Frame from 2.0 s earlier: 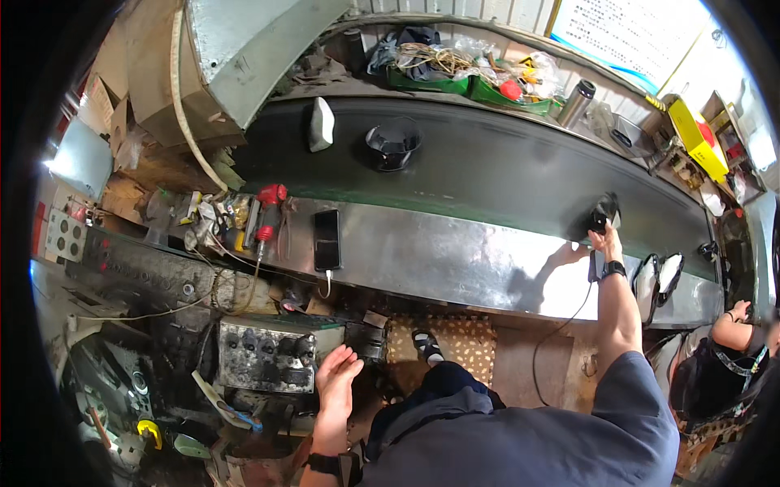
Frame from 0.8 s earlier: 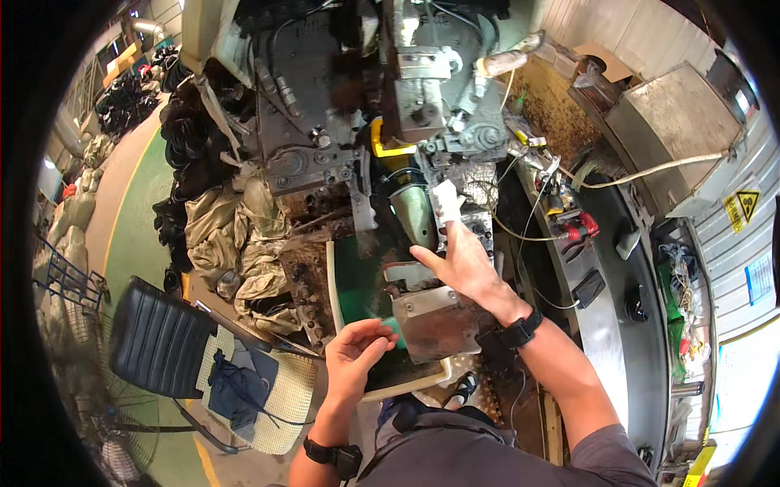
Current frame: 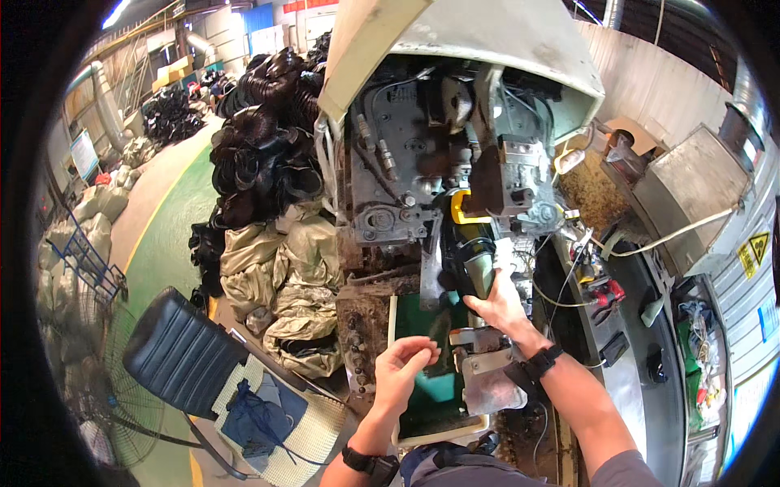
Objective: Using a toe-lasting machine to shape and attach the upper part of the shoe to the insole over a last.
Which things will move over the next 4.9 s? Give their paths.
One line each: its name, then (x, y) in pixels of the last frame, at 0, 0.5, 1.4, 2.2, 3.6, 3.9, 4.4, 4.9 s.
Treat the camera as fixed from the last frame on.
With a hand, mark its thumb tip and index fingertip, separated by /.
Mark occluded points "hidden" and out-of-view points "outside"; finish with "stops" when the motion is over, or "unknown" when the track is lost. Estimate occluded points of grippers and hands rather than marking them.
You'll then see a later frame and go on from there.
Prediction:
glossy black shoe on a last: (473, 262) (515, 355) outside stops
black leather shoe upper: (657, 364) (657, 364) (657, 364) (662, 426) (664, 447) (637, 435) (631, 431) (632, 426)
pale green shoe last: (652, 312) (652, 312) (652, 312) (652, 312) (657, 421) (635, 447) (629, 443) (633, 439)
left hand: (427, 352)/(428, 342) (518, 316)/(508, 293) (574, 372)/(570, 367) (629, 357)/(628, 353) (620, 449)/(618, 451) (639, 416)/(631, 421) (632, 413)/(624, 407) (627, 412)/(623, 404)
right hand: (467, 300)/(491, 265) (537, 412)/(562, 365) (652, 454)/(647, 453) (644, 461)/(640, 458) (638, 482)/(635, 476) (587, 466)/(603, 456) (594, 452)/(617, 452) (599, 451)/(620, 447)

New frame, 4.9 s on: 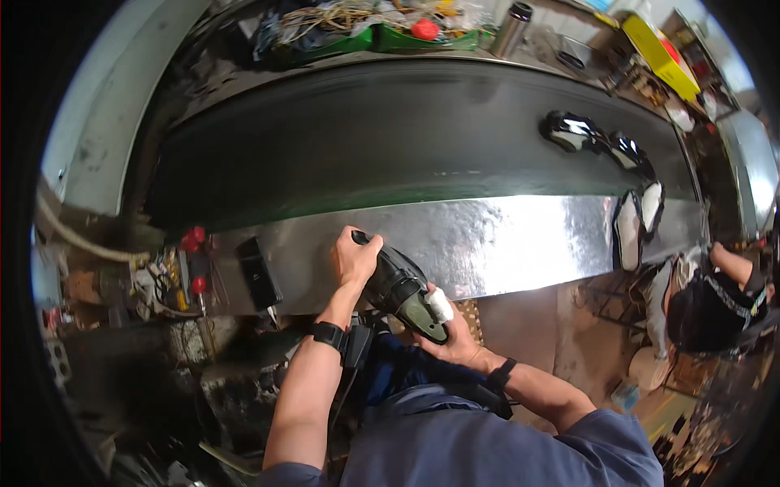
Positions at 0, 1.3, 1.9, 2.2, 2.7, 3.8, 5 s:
black leather shoe upper: (392, 279) outside outside outside outside outside outside
pale green shoe last: (413, 308) outside outside outside stops
left hand: (374, 237)/(360, 236) outside outside outside outside outside outside
right hand: (418, 337)/(428, 290) outside/(215, 485) (210, 485)/(209, 480) (211, 479)/(207, 471) (210, 479)/(211, 474) (205, 477)/(209, 474) (227, 434)/(234, 426)

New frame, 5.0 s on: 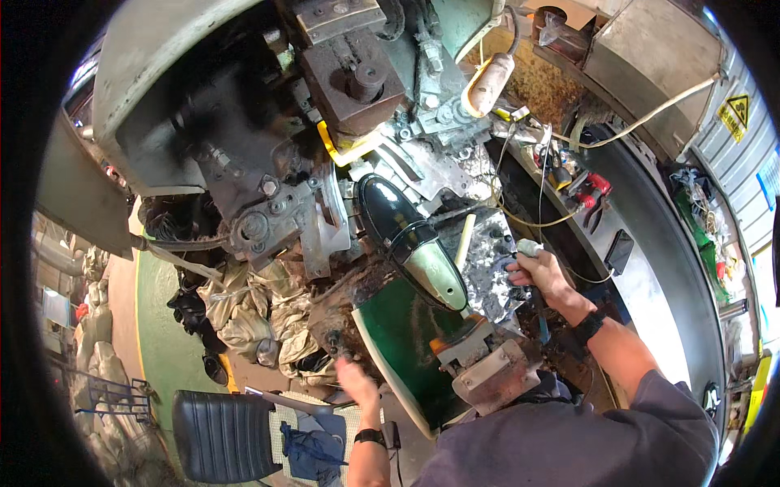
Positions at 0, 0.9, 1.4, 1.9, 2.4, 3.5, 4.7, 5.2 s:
black leather shoe upper: (394, 222) (394, 222) (394, 222) (394, 222) (394, 222) (394, 222) (425, 304) (610, 332)
pale green shoe last: (431, 270) (431, 270) (431, 270) (431, 270) (431, 270) (431, 270) (480, 334) (635, 379)
left hand: (351, 366)/(342, 358) (447, 267)/(366, 252) (452, 268)/(377, 250) (447, 268)/(377, 251) (445, 275)/(404, 232) (461, 268)/(408, 233) (389, 317)/(364, 289) (590, 300)/(575, 273)
right hand: (520, 254)/(515, 259) (482, 271)/(490, 265) (480, 269)/(485, 264) (479, 269)/(483, 264) (479, 271)/(483, 267) (488, 260)/(493, 256) (483, 369)/(488, 273) (597, 399)/(629, 352)

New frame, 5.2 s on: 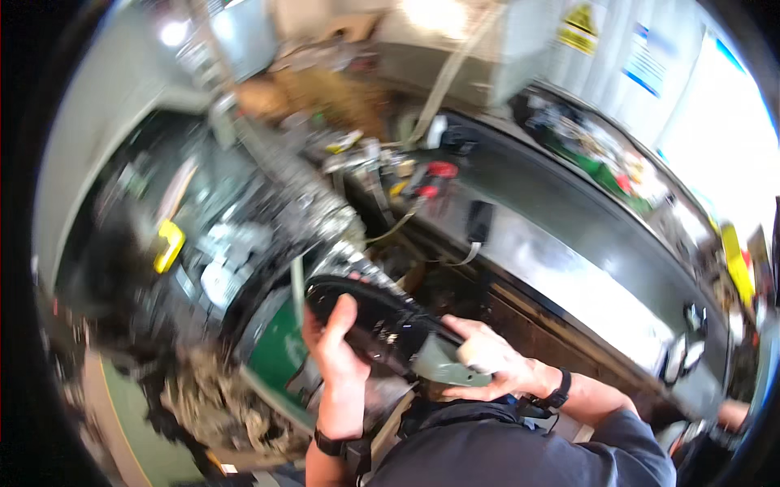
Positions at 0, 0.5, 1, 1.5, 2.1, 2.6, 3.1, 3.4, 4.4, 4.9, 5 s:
black leather shoe upper: (372, 323) (613, 288) (671, 301) stops
pale green shoe last: (441, 362) (610, 290) (669, 306) stops
black leather shoe upper: (459, 138) (459, 138) (459, 138) (468, 146) (536, 214) (587, 252) (607, 265) (600, 272) (559, 290) (547, 279) (533, 271)
pale green shoe last: (435, 131) (435, 131) (435, 131) (435, 131) (447, 130) (486, 154) (578, 246) (584, 252) (571, 306) (571, 293) (566, 291)
left hand: (351, 298)/(340, 278) (480, 291)/(476, 289) (476, 272)/(469, 272) (475, 170)/(475, 156) (451, 152)/(444, 136) (464, 172)/(472, 154) (561, 291)/(574, 294) (568, 257)/(570, 266) (561, 275)/(546, 258) (547, 245)/(531, 242) (534, 236)/(518, 235)
right hand: (450, 387)/(451, 330) (623, 286)/(614, 283) (523, 287)/(527, 276) (573, 313)/(578, 300) (560, 234)/(561, 242) (599, 276)/(595, 278) (620, 299)/(610, 294) (613, 301)/(608, 297) (547, 334)/(570, 307) (570, 276)/(559, 283) (557, 267)/(545, 274)

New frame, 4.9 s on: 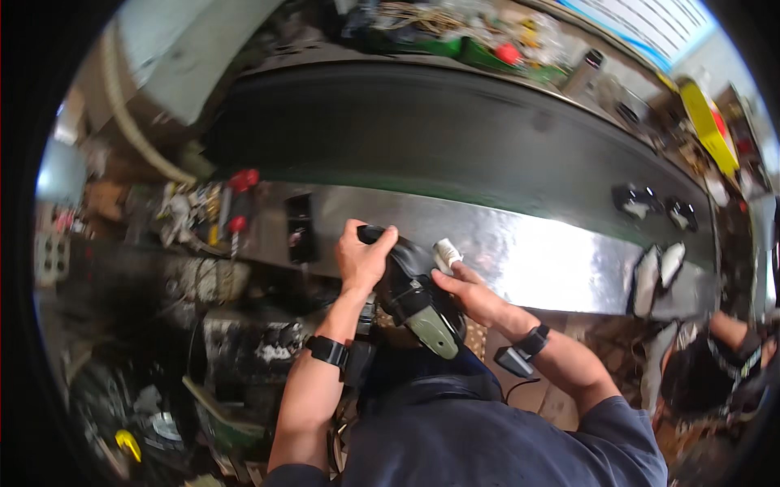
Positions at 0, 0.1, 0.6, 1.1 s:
black leather shoe upper: (408, 280) (359, 302) (202, 474) (168, 479)
pale green shoe last: (429, 326) (400, 352) (248, 481) (198, 481)
left hand: (392, 230)/(371, 232) (357, 243)/(338, 247) (169, 428)/(180, 418) (193, 472)/(190, 458)
right hand: (435, 276)/(438, 264) (405, 280)/(407, 270) (226, 415)/(227, 410) (185, 435)/(183, 431)

